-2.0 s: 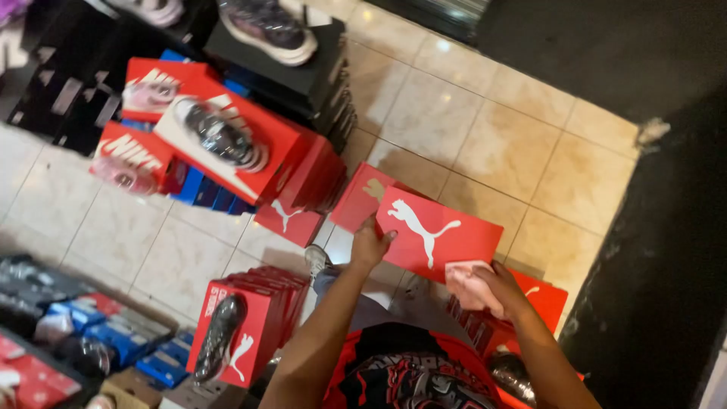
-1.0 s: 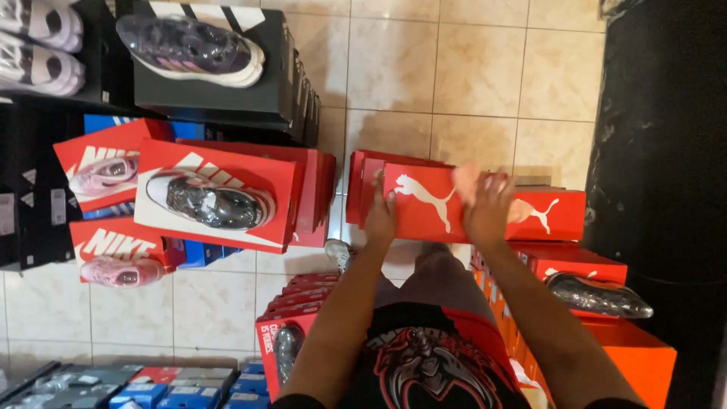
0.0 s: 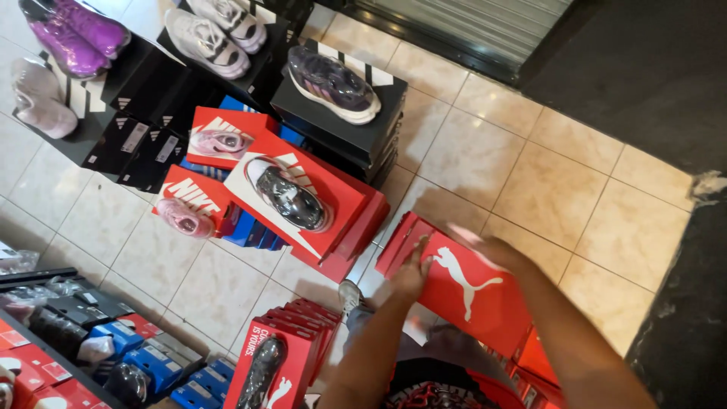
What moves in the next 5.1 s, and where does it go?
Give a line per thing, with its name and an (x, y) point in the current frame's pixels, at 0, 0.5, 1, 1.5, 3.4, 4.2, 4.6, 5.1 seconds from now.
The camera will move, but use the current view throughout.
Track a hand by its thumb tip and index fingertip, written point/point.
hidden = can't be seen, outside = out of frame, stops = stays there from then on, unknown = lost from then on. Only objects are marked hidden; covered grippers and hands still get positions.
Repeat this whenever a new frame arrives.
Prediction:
red Puma shoebox with white logo: (471, 286) (477, 293) (472, 288) (467, 286) (475, 285) (497, 272) (490, 264) (491, 280)
pink cloth: (468, 240) (444, 258) (477, 246) (479, 291) (400, 278) (459, 193) (485, 213) (448, 311)
left hand: (433, 256)/(424, 242) (423, 267)/(416, 257) (423, 255)/(415, 245) (430, 254)/(423, 241) (401, 274)/(400, 282) (472, 230)/(482, 202) (492, 244)/(507, 221) (451, 281)/(454, 286)
right hand: (466, 247)/(472, 248) (447, 279)/(437, 252) (483, 262)/(491, 258) (486, 300)/(485, 282) (477, 321)/(513, 292) (542, 270)/(564, 251) (545, 276)/(562, 251) (550, 310)/(557, 279)

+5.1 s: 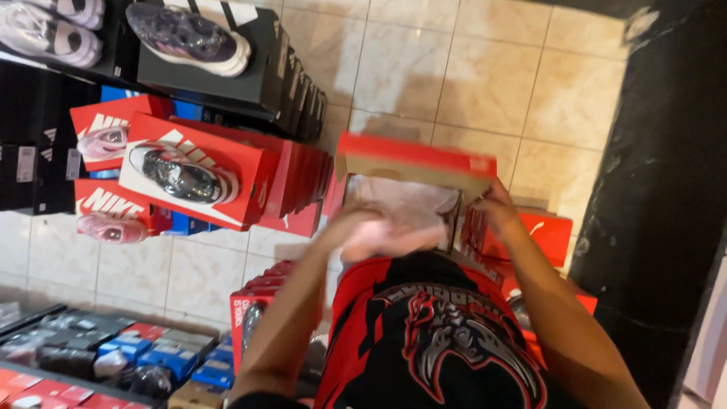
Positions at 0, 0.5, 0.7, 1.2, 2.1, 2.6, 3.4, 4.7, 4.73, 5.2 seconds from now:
red Puma shoebox with white logo: (409, 195) (400, 217) (401, 213) (526, 235) (530, 251) (537, 239) stops
red Puma shoebox with white logo: (290, 222) (290, 222) (290, 222) (290, 222) (290, 222) (290, 222) (290, 222) (297, 215) (298, 215) (311, 218)
pink cloth: (381, 236) (335, 250) (332, 246) (461, 270) (484, 269) (499, 232) (364, 286) (334, 240) (334, 240) (346, 244)
left hand: (376, 208)/(382, 212) (354, 217)/(346, 214) (360, 212)/(352, 214) (483, 240)/(463, 234) (498, 250)/(490, 246) (474, 220)/(477, 210) (326, 293)/(327, 290) (279, 214)/(274, 210) (280, 214)/(274, 209) (288, 223)/(279, 218)
right hand: (473, 205)/(474, 173) (432, 230)/(459, 207) (429, 229)/(453, 213) (576, 239)/(577, 236) (566, 254)/(570, 255) (491, 258)/(502, 235) (356, 277)/(348, 280) (327, 239)/(316, 225) (329, 237)/(322, 231) (347, 237)/(349, 236)

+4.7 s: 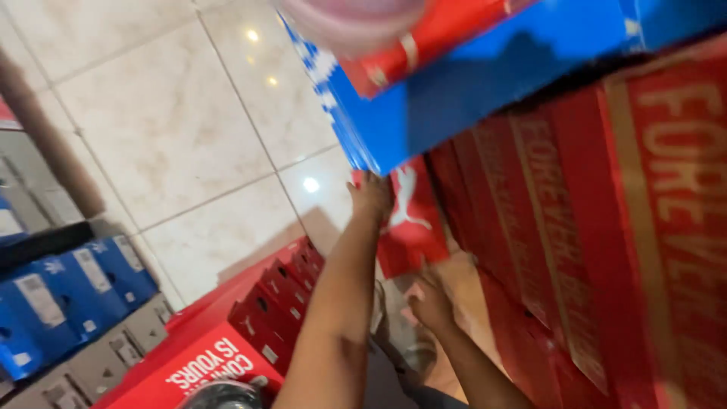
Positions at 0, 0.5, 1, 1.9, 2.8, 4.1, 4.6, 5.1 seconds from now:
red Puma shoebox with white logo: (407, 216) (414, 238) outside outside outside outside outside hidden
pink cloth: (415, 302) (414, 315) outside outside outside outside outside outside
left hand: (392, 189)/(387, 168) (390, 215)/(383, 189) outside outside outside outside outside unknown
right hand: (411, 290)/(410, 270) (426, 310)/(429, 313) outside outside outside outside outside outside

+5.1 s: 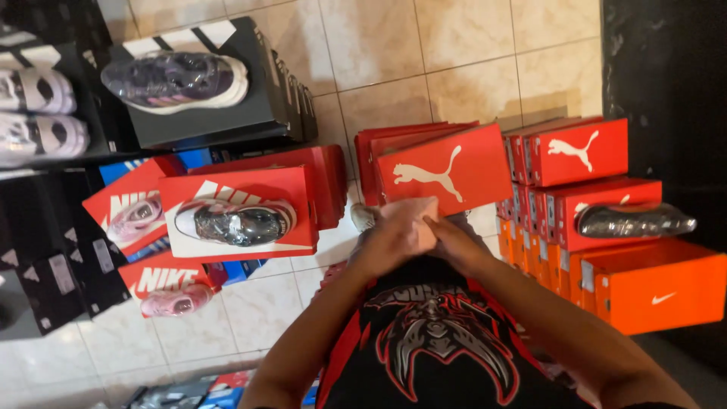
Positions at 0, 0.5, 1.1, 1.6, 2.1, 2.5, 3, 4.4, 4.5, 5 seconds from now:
red Puma shoebox with white logo: (444, 173) (447, 170) (449, 172) (448, 144) (435, 150) (434, 146) (447, 175) (626, 138) (619, 143) (600, 149)
pink cloth: (411, 222) (364, 178) (366, 184) (358, 184) (413, 96) (408, 95) (383, 243) (564, 198) (567, 204) (555, 208)
left hand: (413, 235)/(405, 190) (377, 180)/(383, 175) (385, 188)/(383, 197) (390, 196)/(378, 190) (427, 105)/(422, 81) (420, 109)/(415, 88) (363, 203)/(379, 219) (564, 166)/(542, 161) (566, 173)/(549, 168) (548, 173)/(530, 178)
right hand: (414, 219)/(415, 219) (461, 189)/(472, 132) (468, 182)/(473, 129) (526, 90)/(520, 59) (476, 111)/(481, 81) (474, 112)/(478, 86) (562, 113)/(512, 122) (643, 134)/(632, 141) (640, 135)/(630, 141) (628, 144)/(623, 151)

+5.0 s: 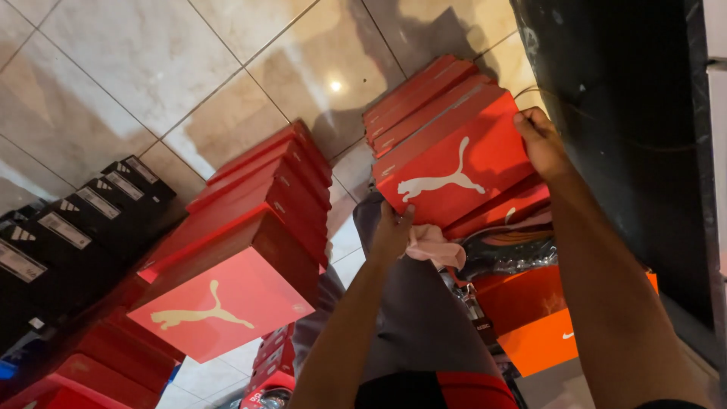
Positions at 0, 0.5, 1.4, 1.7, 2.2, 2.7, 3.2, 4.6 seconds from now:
red Puma shoebox with white logo: (457, 168) (457, 177) (455, 176) (466, 182) stops
pink cloth: (434, 247) (391, 234) (388, 230) (390, 229) (320, 383) outside (158, 389) outside
left hand: (411, 204)/(399, 204) (366, 161)/(382, 165) (366, 166)/(368, 158) (358, 171)/(356, 164) (276, 353)/(306, 323) (244, 396)/(249, 368) outside outside
right hand: (516, 115)/(515, 122) (536, 79)/(525, 90) (572, 82)/(566, 76) (570, 88)/(567, 82) (330, 391)/(317, 352) outside/(185, 391) outside/(127, 362) outside

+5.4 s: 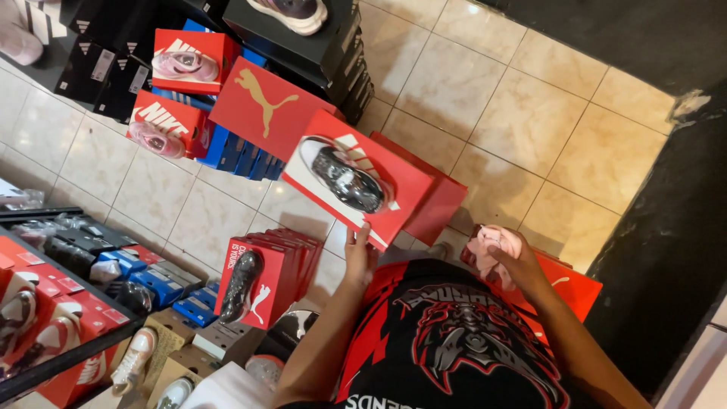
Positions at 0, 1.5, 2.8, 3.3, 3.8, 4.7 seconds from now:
pink cloth: (494, 252) (493, 230) (508, 114) (459, 82) (405, 41) (287, 50)
red and white Nike shoebox: (357, 180) (403, 187) (404, 186) (402, 180) (406, 188) (406, 188)
plastic-wrapped black and white sneaker: (345, 175) (398, 183) (398, 183) (394, 174) (401, 182) (401, 182)
left hand: (366, 224)/(357, 218) (389, 214)/(367, 219) (398, 224)/(381, 228) (418, 189)/(401, 198) (409, 86)/(391, 89) (332, 105)/(332, 134)
right hand: (481, 244)/(489, 225) (475, 232)/(490, 210) (500, 119)/(491, 101) (464, 102)/(439, 82) (414, 51)/(379, 43) (308, 72)/(272, 51)

